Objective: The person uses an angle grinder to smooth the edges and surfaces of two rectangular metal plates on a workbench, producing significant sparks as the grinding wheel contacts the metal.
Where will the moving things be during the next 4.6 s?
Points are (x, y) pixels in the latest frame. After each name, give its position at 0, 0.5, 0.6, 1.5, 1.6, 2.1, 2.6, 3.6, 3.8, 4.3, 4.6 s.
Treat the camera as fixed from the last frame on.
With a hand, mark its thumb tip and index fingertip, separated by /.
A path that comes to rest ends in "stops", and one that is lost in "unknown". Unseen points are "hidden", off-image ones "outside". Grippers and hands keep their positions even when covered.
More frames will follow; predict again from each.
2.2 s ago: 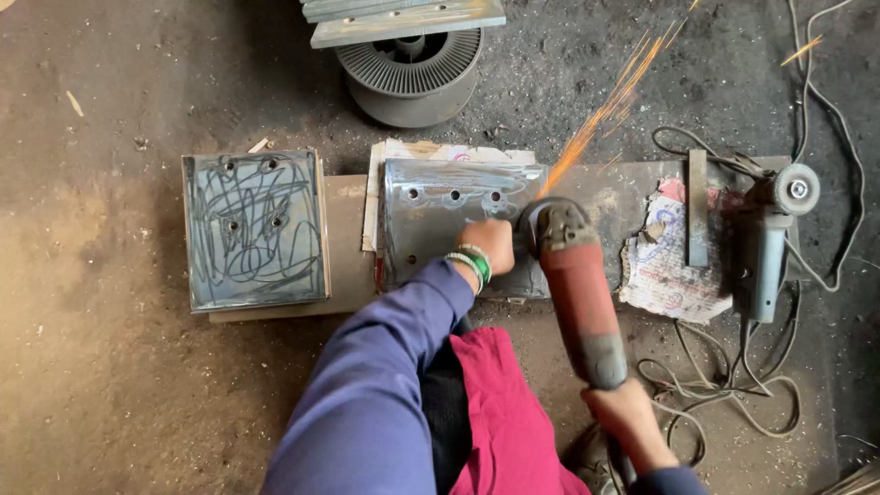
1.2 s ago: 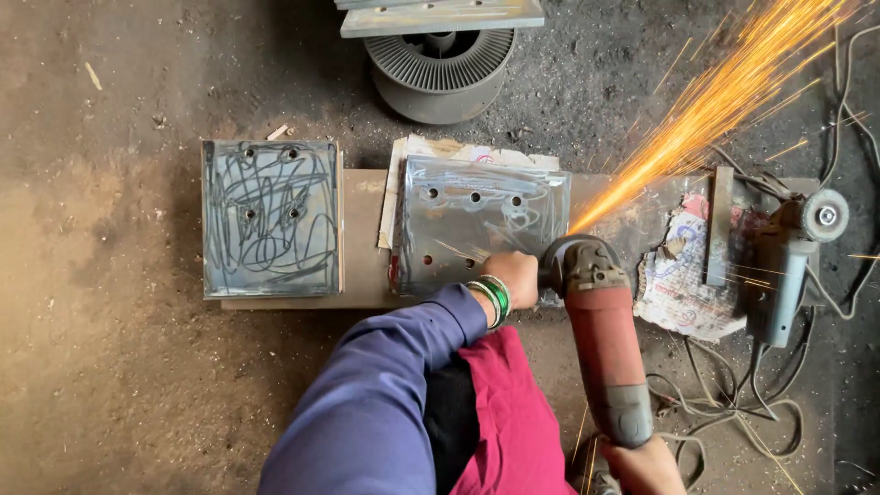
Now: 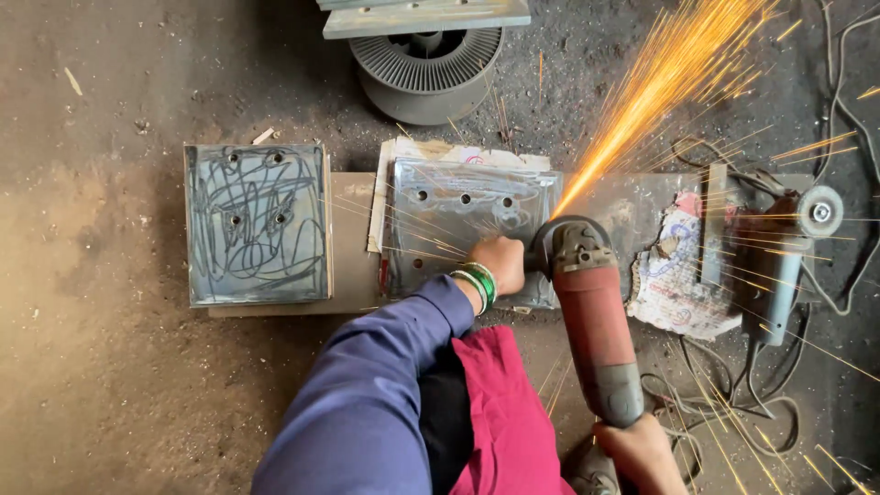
red angle grinder: (593, 313) (599, 316) (595, 339) (598, 249) (583, 270) (578, 257) (570, 289) (574, 345) (562, 353) (551, 342) (576, 356)
left hand: (509, 265)/(509, 260) (516, 272)/(516, 265) (513, 287)/(512, 281) (514, 210)/(515, 203) (502, 231)/(501, 224) (499, 220)/(499, 212) (491, 246)/(491, 236) (496, 297)/(494, 291) (483, 313)/(483, 306) (471, 318)/(468, 310) (491, 327)/(487, 320)
right hand: (600, 428)/(613, 430) (604, 436)/(615, 440) (597, 458)/(609, 468) (597, 361)/(606, 375) (591, 381)/(599, 394) (579, 364)/(588, 377) (573, 397)/(582, 408) (573, 456)/(583, 458) (565, 467)/(574, 465) (569, 452)/(588, 451) (591, 463)/(605, 465)

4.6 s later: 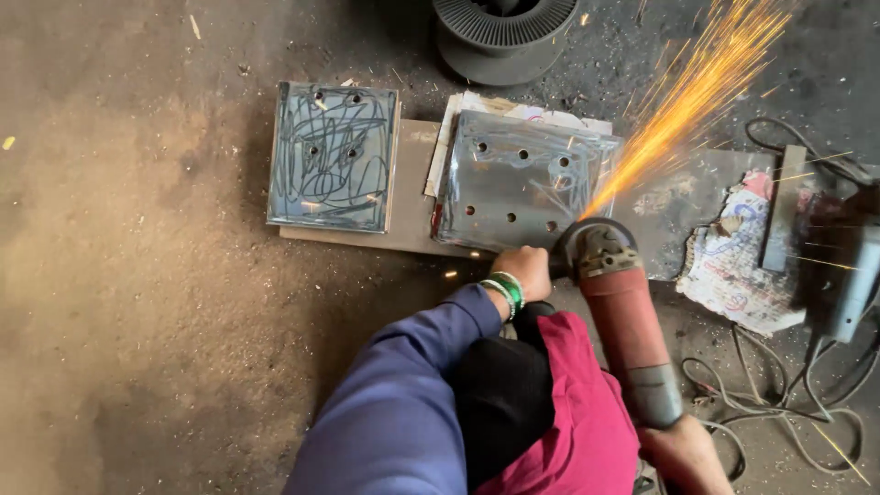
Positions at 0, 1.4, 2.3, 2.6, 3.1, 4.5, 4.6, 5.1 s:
red angle grinder: (624, 316) (611, 320) (603, 308) (598, 304) (573, 267) (572, 287) (581, 294) (543, 274)
left hand: (538, 277)/(535, 271) (529, 284)/(523, 277) (517, 276)/(514, 271) (510, 275)/(505, 269) (494, 251)/(490, 247) (491, 271)/(483, 265) (494, 272)/(486, 266) (454, 262)/(450, 260)
right hand: (631, 429)/(647, 435) (627, 429)/(643, 435) (624, 423)/(638, 432) (621, 415)/(633, 419) (611, 378)/(623, 387) (605, 394)/(621, 394) (609, 400)/(623, 399) (581, 376)/(600, 365)

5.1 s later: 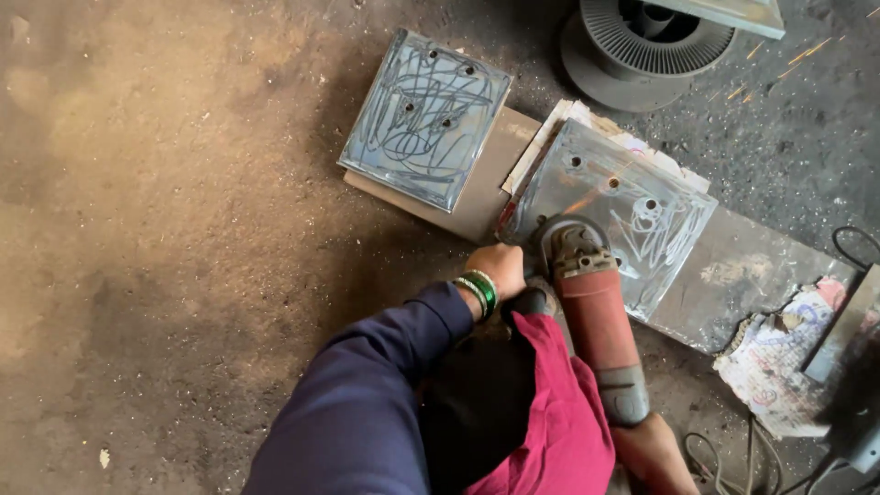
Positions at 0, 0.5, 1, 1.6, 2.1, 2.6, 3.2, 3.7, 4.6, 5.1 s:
red angle grinder: (597, 316) (592, 306) (580, 312) (583, 345) (591, 341) (610, 356) (686, 422) (569, 317) (632, 389) (639, 379)
left hand: (515, 274)/(510, 270) (512, 272)/(505, 265) (505, 275)/(498, 270) (503, 300)/(499, 299) (511, 289)/(508, 290) (535, 297)/(528, 299) (605, 347)/(602, 339) (498, 291)/(489, 281) (562, 329)/(555, 323) (575, 319)/(569, 313)
right hand: (600, 429)/(619, 425) (595, 416)/(613, 417) (589, 418)/(608, 422) (589, 446)/(610, 436) (606, 447)/(619, 451) (617, 468)/(621, 469) (618, 463)/(628, 470) (591, 436)/(601, 438) outside outside

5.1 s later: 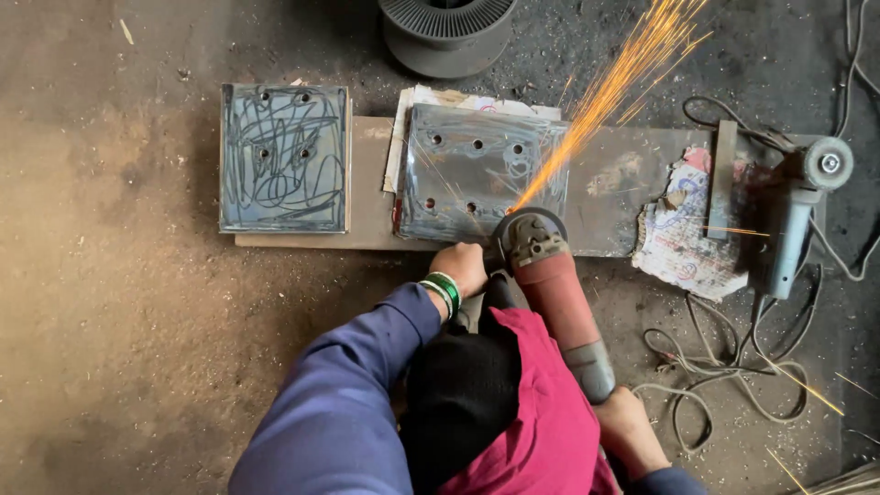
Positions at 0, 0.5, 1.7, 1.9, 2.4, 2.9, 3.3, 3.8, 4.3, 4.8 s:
red angle grinder: (557, 298) (572, 263) (567, 258) (504, 238) (571, 254) (546, 258) (530, 240) (569, 248) (548, 261) (530, 225)
left hand: (484, 271)/(479, 267) (491, 234)/(488, 229) (482, 232)/(482, 228) (420, 226)/(418, 221) (486, 224)/(487, 221) (459, 234)/(458, 230) (445, 219)/(444, 216) (483, 218)/(484, 213) (462, 232)/(462, 228) (444, 206)/(443, 204)
right hand: (573, 408)/(597, 408) (594, 372)/(605, 381) (592, 363)/(604, 370) (542, 335)/(551, 340) (592, 360)/(603, 368) (574, 363)/(584, 366) (561, 342)/(572, 349) (587, 352)/(598, 359) (570, 366)/(580, 371) (565, 329)/(574, 339)

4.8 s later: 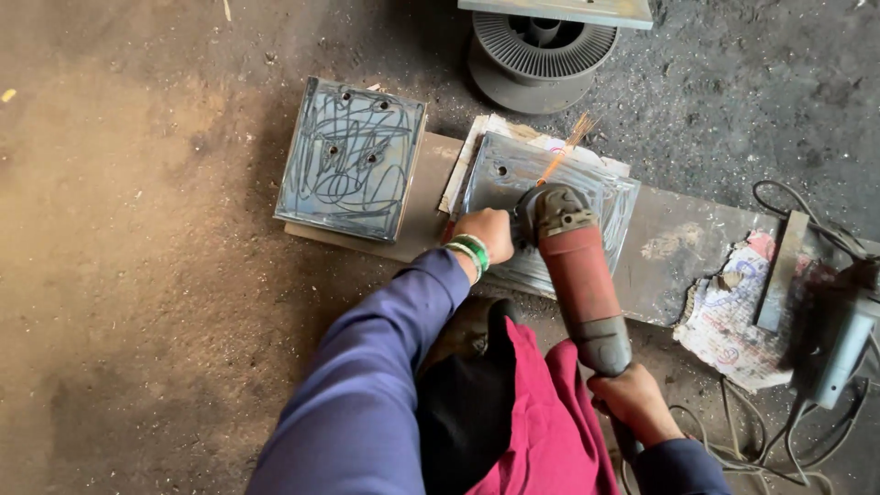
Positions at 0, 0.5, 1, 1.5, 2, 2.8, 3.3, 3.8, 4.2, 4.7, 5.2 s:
red angle grinder: (580, 274) (598, 268) (604, 272) (581, 267) (553, 262) (568, 256) (569, 241) (546, 256) (548, 281) (549, 293) (544, 263)
left hand: (498, 239)/(497, 235) (514, 235)/(514, 232) (523, 235)/(522, 231) (500, 239)/(498, 235) (471, 243)/(468, 240) (483, 224)/(484, 220) (485, 211)/(484, 207) (464, 233)/(463, 230) (464, 257)/(462, 253) (464, 267)/(460, 264) (463, 235)/(463, 233)
right hand: (595, 385)/(602, 397) (609, 380)/(615, 387) (615, 385)/(621, 392) (605, 378)/(613, 383) (584, 370)/(592, 376) (584, 364)/(591, 371) (588, 350)/(594, 357) (576, 359)/(584, 366) (575, 385)/(586, 391) (569, 398)/(585, 395) (568, 365)/(576, 376)

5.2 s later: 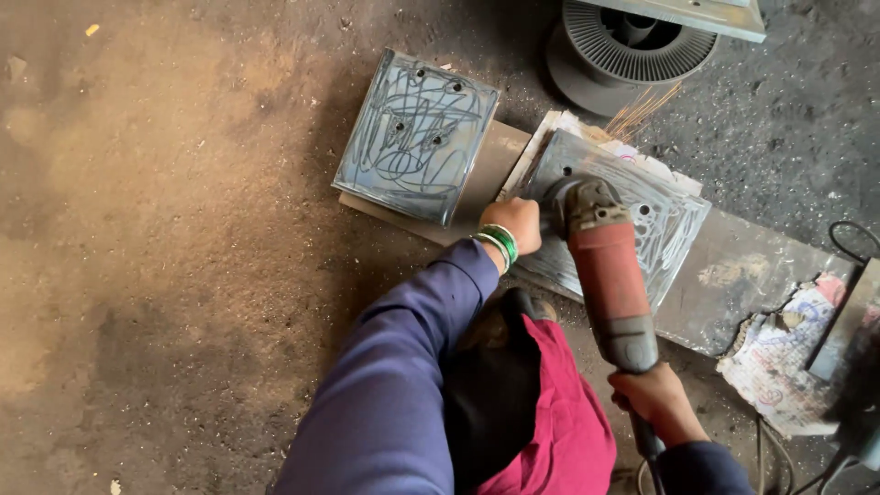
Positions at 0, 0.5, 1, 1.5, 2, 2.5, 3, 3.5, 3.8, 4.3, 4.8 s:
red angle grinder: (608, 271) (593, 257) (589, 263) (595, 278) (606, 285) (598, 292) (700, 357) (616, 291) (695, 337) (640, 278) (643, 283)
left hand: (527, 230)/(526, 229) (511, 226)/(508, 222) (507, 228)/(506, 223) (508, 234)/(507, 228) (525, 247)/(522, 242) (516, 259)/(513, 254) (625, 288)/(625, 283) (537, 251)/(534, 246) (616, 272)/(617, 267) (558, 239)/(555, 233) (563, 241)/(561, 234)
right hand: (616, 379)/(623, 391) (611, 372)/(619, 382) (606, 380)/(612, 386) (600, 389)/(609, 395) (618, 400)/(626, 410) (620, 407)/(628, 415) (672, 471)/(677, 479) (625, 406)/(631, 411) (671, 446)/(678, 454) (646, 394)/(652, 401) (644, 393)/(651, 397)

